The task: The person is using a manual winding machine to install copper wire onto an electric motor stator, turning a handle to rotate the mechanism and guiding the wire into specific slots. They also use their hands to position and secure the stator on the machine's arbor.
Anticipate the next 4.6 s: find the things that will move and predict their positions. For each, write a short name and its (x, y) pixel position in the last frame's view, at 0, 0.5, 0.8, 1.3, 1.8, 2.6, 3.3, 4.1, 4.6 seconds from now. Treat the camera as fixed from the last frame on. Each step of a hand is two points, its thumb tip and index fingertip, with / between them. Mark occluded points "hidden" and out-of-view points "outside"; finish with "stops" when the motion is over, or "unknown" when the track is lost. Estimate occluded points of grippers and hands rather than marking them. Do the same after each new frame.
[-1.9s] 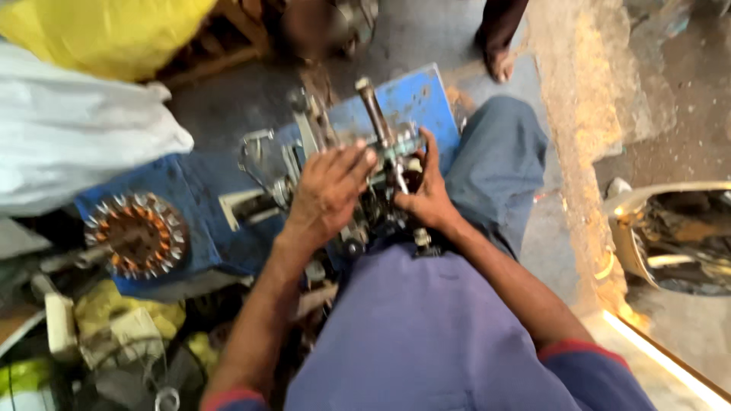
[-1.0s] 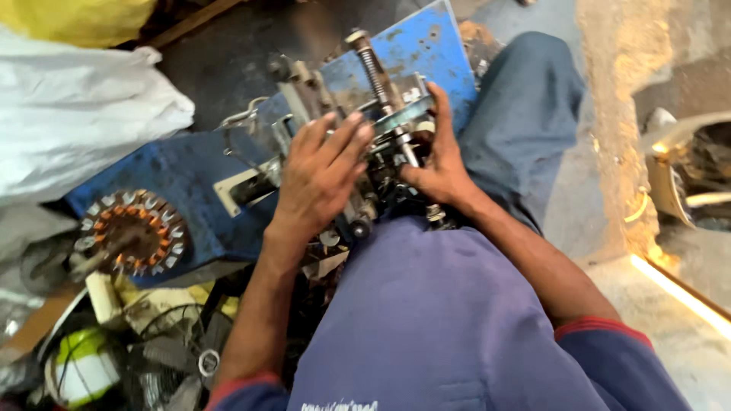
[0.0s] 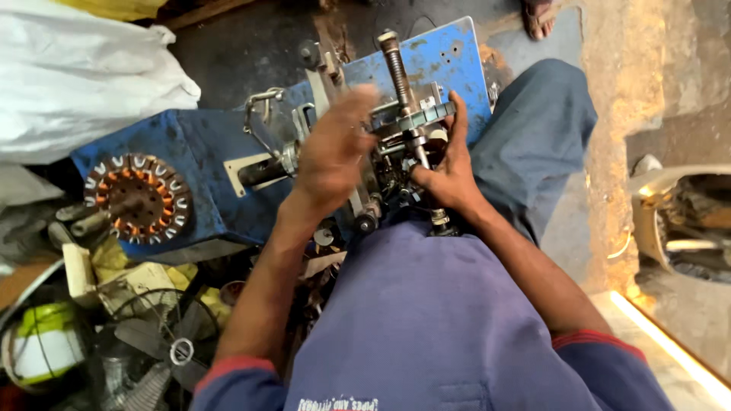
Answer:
grey-green motor stator on a threaded shaft: (416, 121) (406, 120) (423, 110) (421, 106) (419, 105) (414, 114) (414, 124) (418, 121) (423, 119)
left hand: (368, 135)/(371, 95) (373, 142)/(372, 117) (417, 127)/(427, 99) (421, 124)/(428, 104) (418, 122)/(426, 99) (411, 131)/(422, 107) (390, 156)/(400, 123) (413, 139)/(436, 103) (426, 142)/(445, 107)

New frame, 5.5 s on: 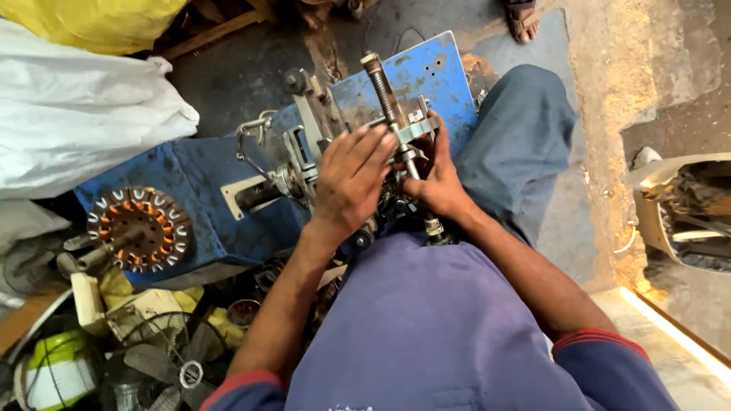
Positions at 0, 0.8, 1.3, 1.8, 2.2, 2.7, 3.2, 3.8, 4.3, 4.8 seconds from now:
grey-green motor stator on a threaded shaft: (408, 134) (399, 133) (400, 135) (402, 136) (410, 145) (403, 120) (393, 136) (377, 141) (391, 142) (391, 141)
left hand: (389, 165)/(395, 132) (381, 166)/(387, 131) (377, 161)/(394, 126) (388, 172)/(408, 133) (408, 160)/(426, 128) (402, 138)/(418, 100) (374, 161)/(384, 130) (351, 167)/(355, 140) (372, 181)/(383, 144) (369, 168)/(377, 133)
right hand: (405, 185)/(432, 114) (402, 183)/(428, 108) (399, 185)/(435, 106) (402, 186)/(431, 113) (396, 189)/(430, 118) (401, 165)/(429, 93) (381, 182)/(420, 111) (377, 187)/(404, 114) (389, 186)/(413, 115) (392, 185)/(417, 112)

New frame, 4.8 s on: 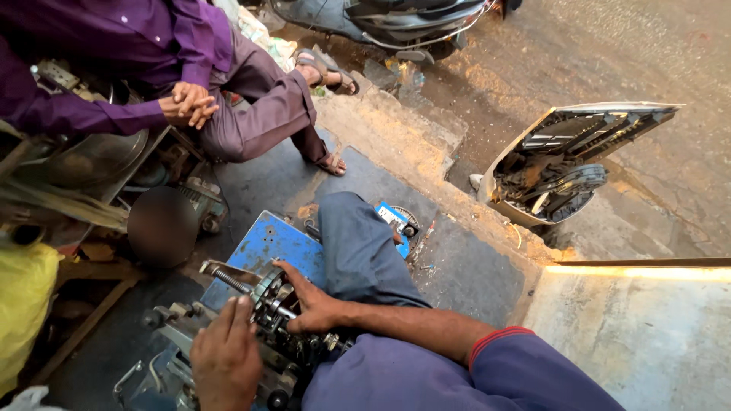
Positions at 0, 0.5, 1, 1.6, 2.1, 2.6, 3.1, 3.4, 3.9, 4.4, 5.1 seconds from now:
grey-green motor stator on a threaded shaft: (264, 293) (268, 281) (265, 280) (262, 281) (256, 285) (258, 290) (260, 285) (257, 287) (261, 280) (266, 279) (261, 287)
left hand: (254, 324)/(245, 296) (263, 300)/(253, 274) (262, 302)/(258, 272) (256, 311)/(247, 282) (246, 320)/(240, 285) (256, 314)/(243, 283) (259, 301)/(251, 270) (238, 323)/(231, 295) (154, 369)/(172, 332) (220, 328)/(204, 316) (237, 321)/(220, 303)

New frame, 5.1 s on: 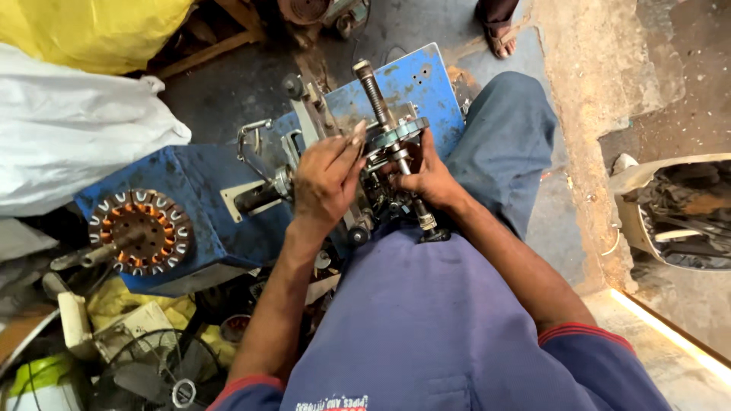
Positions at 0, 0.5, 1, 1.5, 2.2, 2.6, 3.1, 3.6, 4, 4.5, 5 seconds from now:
grey-green motor stator on a threaded shaft: (394, 137) (399, 137) (398, 140) (399, 136) (401, 121) (405, 124) (407, 131) (409, 130) (404, 134) (395, 134) (397, 131)
left hand: (367, 157)/(364, 130) (378, 168)/(367, 145) (372, 164)/(369, 142) (377, 159)/(382, 139) (396, 137)/(404, 117) (383, 153)/(388, 128) (394, 155)/(383, 124) (391, 149)/(390, 133) (381, 157)/(377, 142) (372, 161)/(370, 145) (375, 159)/(374, 138)
right hand: (397, 181)/(415, 125) (398, 180)/(417, 123) (399, 182)/(419, 123) (400, 182)/(419, 118) (400, 171)/(421, 103) (404, 175)/(425, 105) stops

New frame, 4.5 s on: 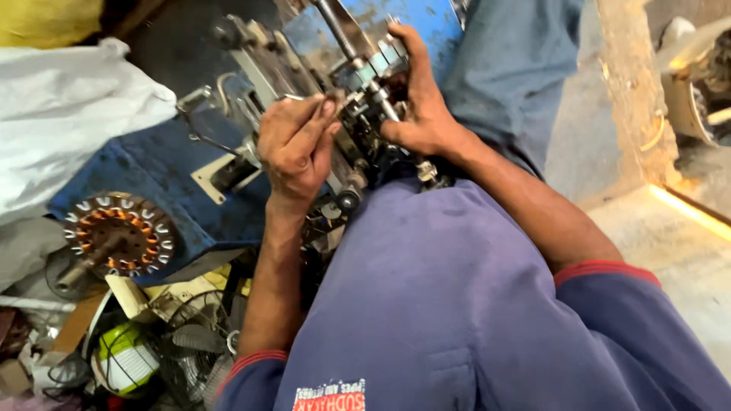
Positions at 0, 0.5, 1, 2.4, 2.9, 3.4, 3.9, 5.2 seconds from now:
grey-green motor stator on a threaded shaft: (372, 67) (375, 63) (380, 91) (390, 76) (384, 81) (390, 78) (382, 92) (392, 74)
left hand: (343, 112)/(336, 92) (347, 108)/(340, 82) (358, 115)/(358, 84) (381, 97)/(389, 58) (344, 114)/(346, 83) (373, 122)/(365, 77) (357, 129)/(361, 95) (378, 98)/(384, 63)
right hand: (387, 125)/(402, 31) (392, 122)/(408, 29) (390, 138)/(410, 47) (394, 131)/(410, 33) (392, 131)/(412, 35) (391, 129)/(412, 32) (384, 142)/(403, 43) (392, 129)/(410, 30)

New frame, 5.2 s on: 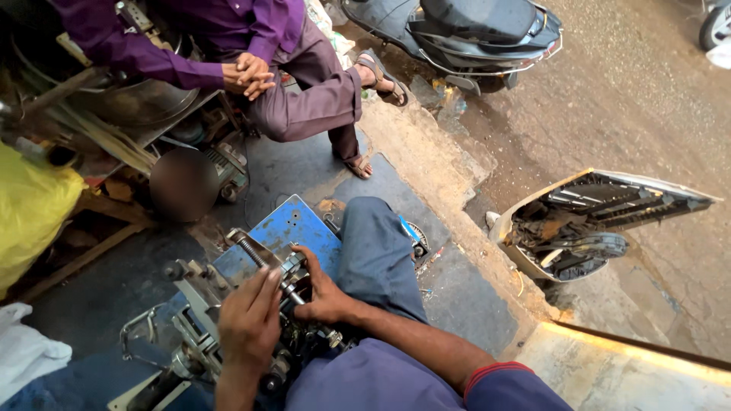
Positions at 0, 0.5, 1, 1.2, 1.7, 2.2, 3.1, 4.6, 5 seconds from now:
left hand: (276, 291)/(274, 270) (264, 304)/(260, 283) (276, 294)/(271, 272) (287, 278)/(285, 255) (281, 287)/(278, 264) (271, 309)/(263, 283) (272, 304)/(265, 275) (269, 299)/(269, 268) (258, 315)/(254, 287)

